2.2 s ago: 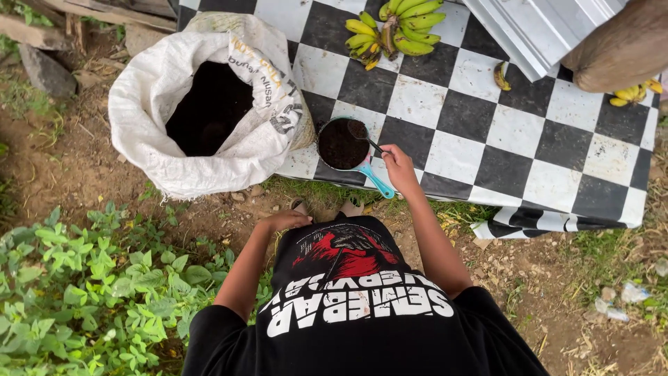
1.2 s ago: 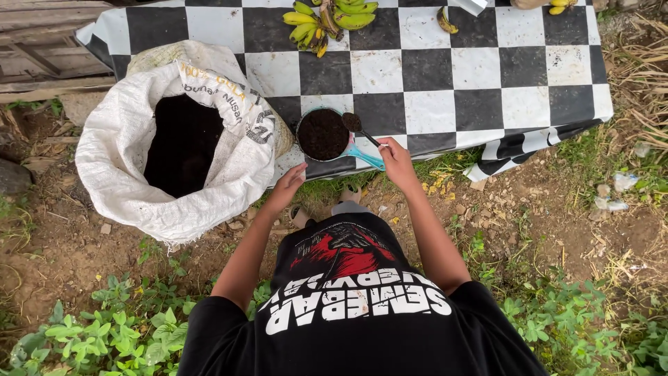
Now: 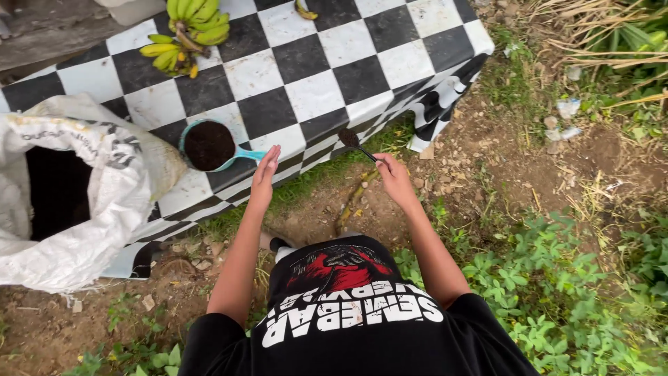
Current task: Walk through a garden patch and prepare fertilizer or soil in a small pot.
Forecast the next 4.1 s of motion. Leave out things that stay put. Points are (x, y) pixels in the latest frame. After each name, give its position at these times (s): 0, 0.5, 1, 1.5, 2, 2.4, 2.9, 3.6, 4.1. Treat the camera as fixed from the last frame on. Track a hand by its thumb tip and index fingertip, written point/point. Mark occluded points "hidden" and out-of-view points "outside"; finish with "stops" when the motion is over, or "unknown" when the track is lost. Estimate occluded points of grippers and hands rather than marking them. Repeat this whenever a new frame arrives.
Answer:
black plastic spoon: (360, 148) (464, 166) (543, 190) (586, 191) (619, 193) outside outside outside outside
left hand: (273, 162)/(277, 146) (373, 140)/(377, 126) (469, 126)/(475, 116) (537, 93)/(544, 92) (590, 95)/(595, 96) outside outside outside outside
right hand: (378, 163)/(374, 157) (476, 187)/(471, 180) (548, 211)/(544, 205) (584, 211)/(582, 206) (617, 209)/(614, 205) outside/(667, 210) outside outside outside

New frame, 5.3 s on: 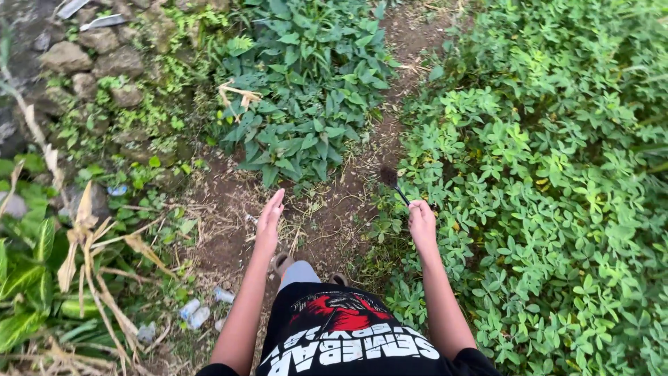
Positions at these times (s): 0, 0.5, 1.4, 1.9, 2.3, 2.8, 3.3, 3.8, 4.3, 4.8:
black plastic spoon: (397, 188) (418, 174) (434, 141) (443, 109) (455, 82) (461, 71) (477, 54) (484, 31) (496, 20) (498, 19)
left hand: (276, 208)/(280, 191) (307, 162)/(313, 151) (332, 100)/(339, 96) (355, 67)/(362, 64) (375, 41)/(382, 38) (382, 16)/(383, 12) (391, 7)/(398, 9) (399, 9)/(397, 11) outside outside
right hand: (411, 204)/(408, 207) (430, 191)/(426, 192) (440, 157)/(437, 158) (448, 123)/(445, 125) (460, 95)/(457, 97) (468, 80)/(464, 82) (481, 65)/(477, 67) (486, 42)/(483, 44) (501, 28)/(498, 31) (498, 29)/(495, 31)

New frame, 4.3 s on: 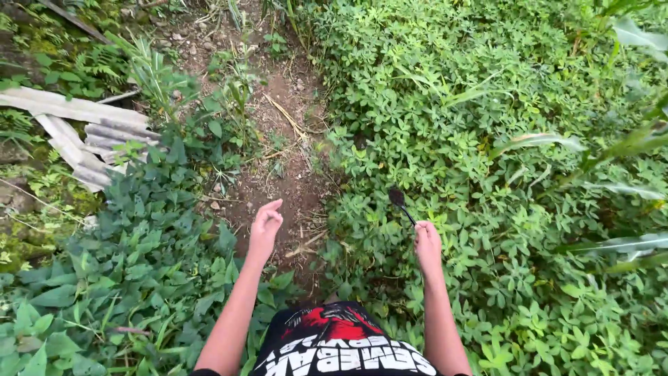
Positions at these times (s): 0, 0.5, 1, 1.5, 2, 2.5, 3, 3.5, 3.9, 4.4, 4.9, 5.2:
black plastic spoon: (403, 208) (402, 203) (428, 229) (440, 260) (442, 281) (466, 292) (495, 310) (485, 314) (464, 291) (424, 277) (419, 300) (414, 299)
left hand: (280, 218)/(278, 219) (291, 192)/(286, 193) (344, 169)/(341, 169) (384, 162)/(379, 163) (402, 181)/(399, 182) (419, 184)/(433, 176) (430, 185)/(443, 172) (421, 189)/(434, 181) (409, 170)/(421, 166) (379, 170)/(389, 171) (382, 209)/(390, 212) (383, 214)/(389, 215)
right hand: (417, 222)/(414, 223) (413, 221)/(410, 223) (433, 249)/(430, 248) (433, 281)/(430, 279) (433, 300)/(430, 298) (459, 313)/(456, 311) (487, 332)/(483, 330) (475, 334)/(472, 332) (453, 311)/(450, 308) (414, 294)/(412, 292) (412, 317)/(410, 315) (410, 315)/(408, 314)

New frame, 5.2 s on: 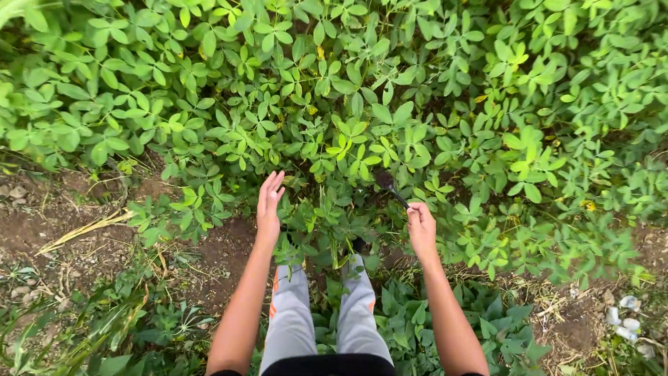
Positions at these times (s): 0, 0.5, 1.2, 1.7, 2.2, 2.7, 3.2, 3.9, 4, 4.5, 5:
black plastic spoon: (394, 191) (372, 163) hidden hidden (382, 136) (436, 171) (494, 219) outside outside outside outside
left hand: (272, 190)/(275, 173) (279, 159)/(282, 150) (290, 147)/(290, 138) (290, 149)/(294, 141) (296, 140)/(304, 131) (289, 136)/(305, 125) (293, 162)/(311, 145) (439, 289)/(451, 246) (451, 301)/(457, 254) (454, 348)/(470, 301) (315, 351)/(345, 320)
right hand: (410, 209)/(407, 208) (382, 164)/(380, 165) (351, 130)/(350, 121) (365, 138)/(366, 134) (390, 147)/(392, 145) (446, 190)/(444, 185) (510, 253)/(507, 242) outside outside outside outside

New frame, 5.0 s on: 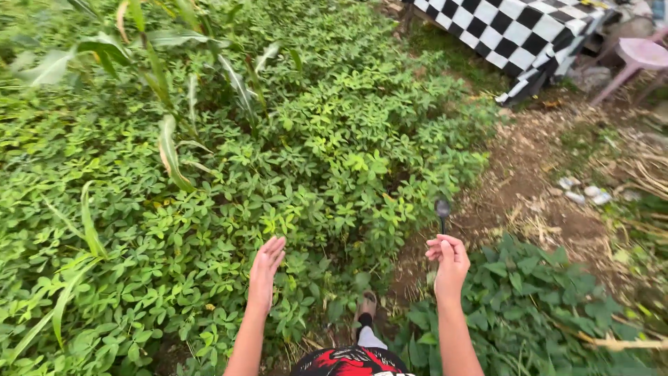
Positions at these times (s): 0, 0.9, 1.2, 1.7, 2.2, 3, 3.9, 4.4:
black plastic spoon: (443, 220) (542, 321) (556, 279) (598, 209) (644, 208) outside outside outside
left hand: (265, 251)/(276, 237) (370, 260)/(382, 253) (379, 230)/(388, 225) (438, 168)/(443, 165) (507, 137)/(512, 139) (556, 91)/(561, 93) (610, 64)/(613, 69) (643, 48)/(644, 50)
right hand: (446, 241)/(440, 236) (532, 355)/(529, 345) (546, 311)/(542, 303) (592, 239)/(586, 232) (639, 232)/(635, 228) (667, 169)/(666, 165) outside outside

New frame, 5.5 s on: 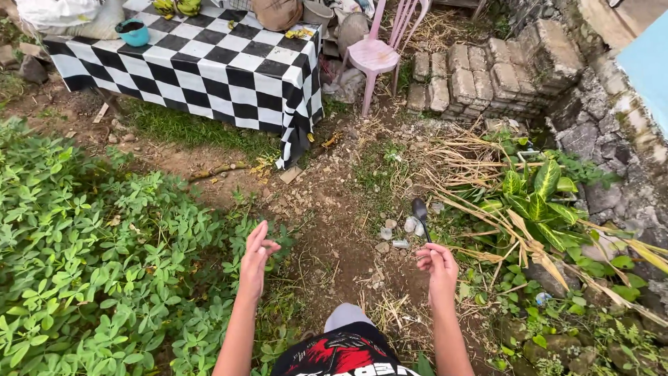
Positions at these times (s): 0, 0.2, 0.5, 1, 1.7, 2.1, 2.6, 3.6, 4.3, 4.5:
black plastic spoon: (423, 221) (423, 194) (424, 165) (434, 110) (401, 71) (358, 26) (326, 2) outside outside outside
left hand: (264, 247)/(265, 223) (268, 227)/(269, 207) (277, 194)/(273, 178) (324, 148)/(317, 131) (306, 112)/(298, 100) (270, 72)/(261, 64) (244, 40)/(227, 34) (247, 15)/(237, 14) (204, 27)/(194, 28) (179, 31)/(170, 31)
right hand: (434, 251)/(427, 244) (433, 223)/(426, 219) (436, 186)/(429, 183) (447, 128)/(440, 126) (415, 87)/(409, 85) (373, 39)/(367, 39) (340, 14)/(335, 13) outside outside outside

